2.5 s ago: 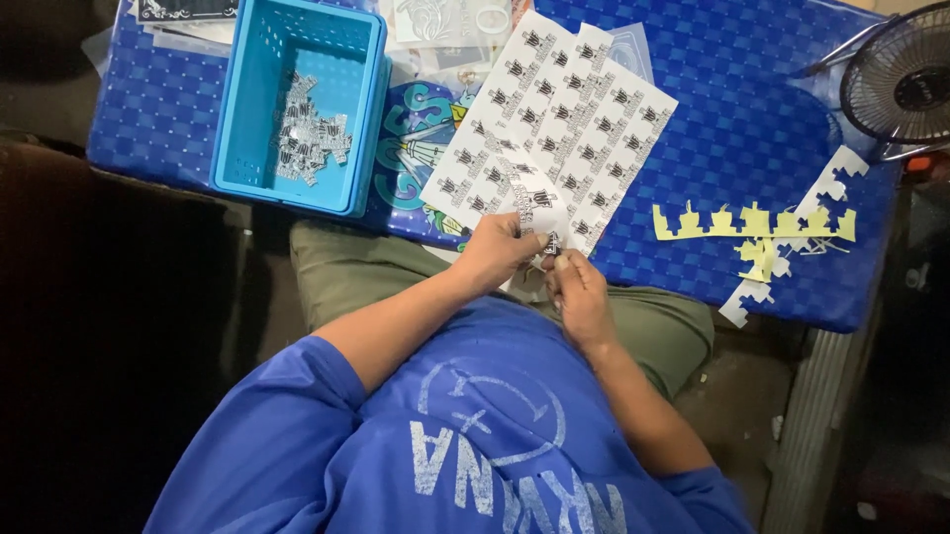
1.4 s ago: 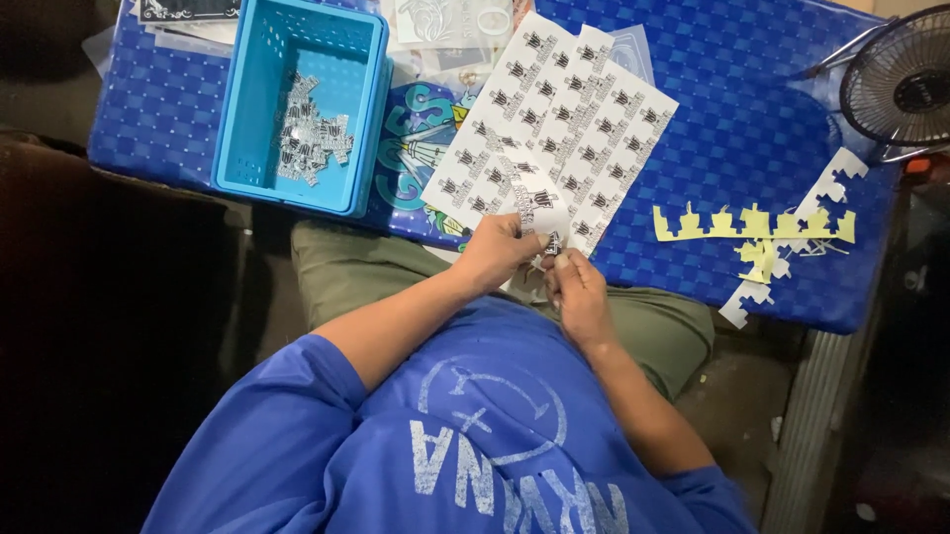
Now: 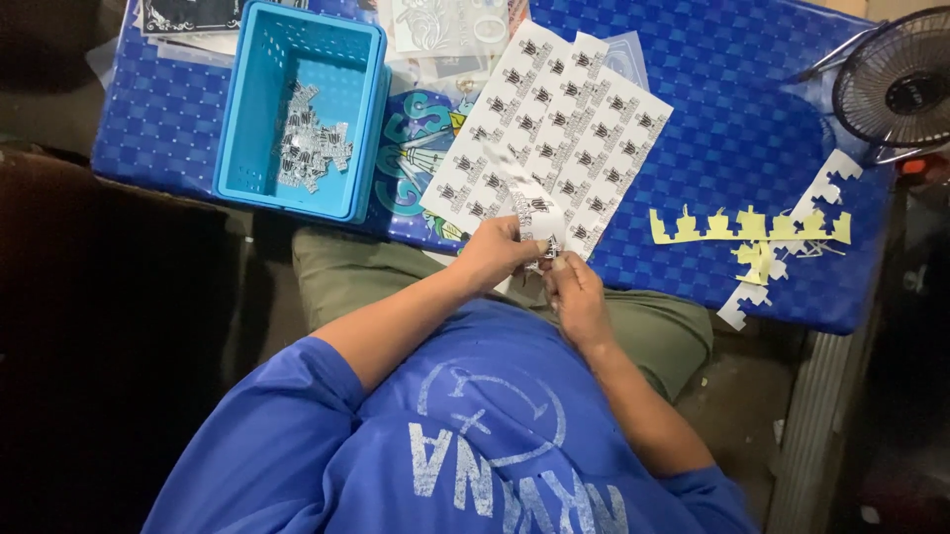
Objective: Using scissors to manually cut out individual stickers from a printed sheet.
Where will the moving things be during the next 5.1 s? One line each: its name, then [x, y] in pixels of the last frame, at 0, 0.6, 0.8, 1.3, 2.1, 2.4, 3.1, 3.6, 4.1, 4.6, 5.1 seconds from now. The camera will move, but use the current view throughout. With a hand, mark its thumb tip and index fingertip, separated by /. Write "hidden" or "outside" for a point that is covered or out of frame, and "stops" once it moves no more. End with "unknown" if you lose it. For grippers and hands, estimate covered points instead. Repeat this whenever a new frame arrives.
small red-handled scissors: [552, 261] [594, 253] [599, 258] [576, 255] [597, 263] [570, 260] [544, 284] [541, 277] stops
printed sticker strip with yellow backing: [527, 194] [591, 195] [598, 210] [564, 247] [560, 248] [558, 244] stops
left hand: [543, 248]/[531, 253] [528, 207]/[533, 212] [535, 225]/[538, 237] [538, 248]/[564, 235] [536, 244]/[521, 252] [529, 233]/[519, 245] stops
right hand: [557, 263]/[543, 277] [579, 256]/[568, 253] [589, 256]/[595, 230] [568, 256]/[559, 242] [598, 254]/[588, 230] [574, 260]/[552, 254] [548, 270]/[527, 273] [547, 270]/[528, 277] stops

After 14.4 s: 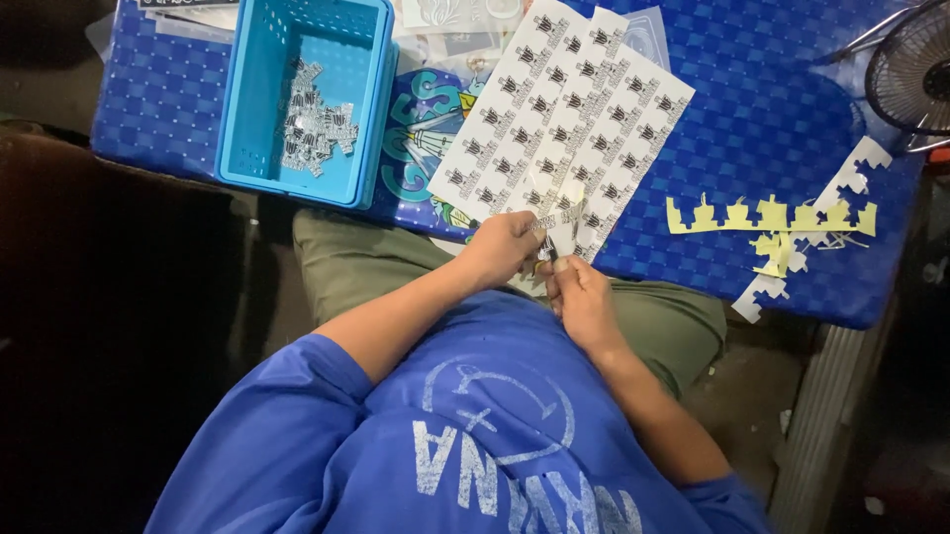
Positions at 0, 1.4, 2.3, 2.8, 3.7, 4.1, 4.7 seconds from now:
left hand: [544, 240]/[533, 251] [542, 238]/[541, 250] [541, 238]/[540, 249] [542, 240]/[542, 250] [539, 241]/[543, 249] [543, 239]/[542, 252] [529, 228]/[528, 226]

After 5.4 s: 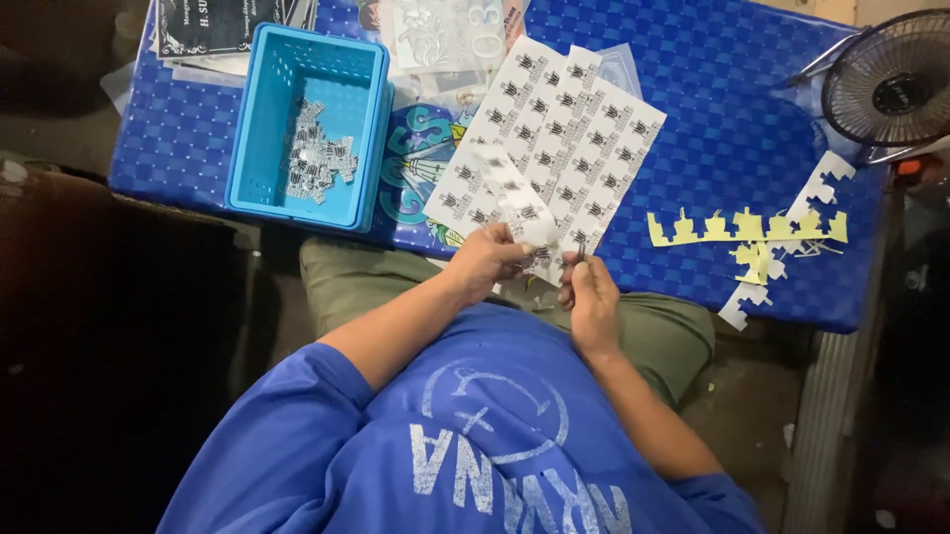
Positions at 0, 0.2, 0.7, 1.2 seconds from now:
small red-handled scissors: [580, 258] [560, 268] [556, 299] [558, 285]
printed sticker strip with yellow backing: [517, 200] [528, 220] [539, 225] [538, 229]
right hand: [585, 264]/[565, 261] [562, 269]/[545, 291] [554, 275]/[539, 302] [554, 276]/[547, 295]

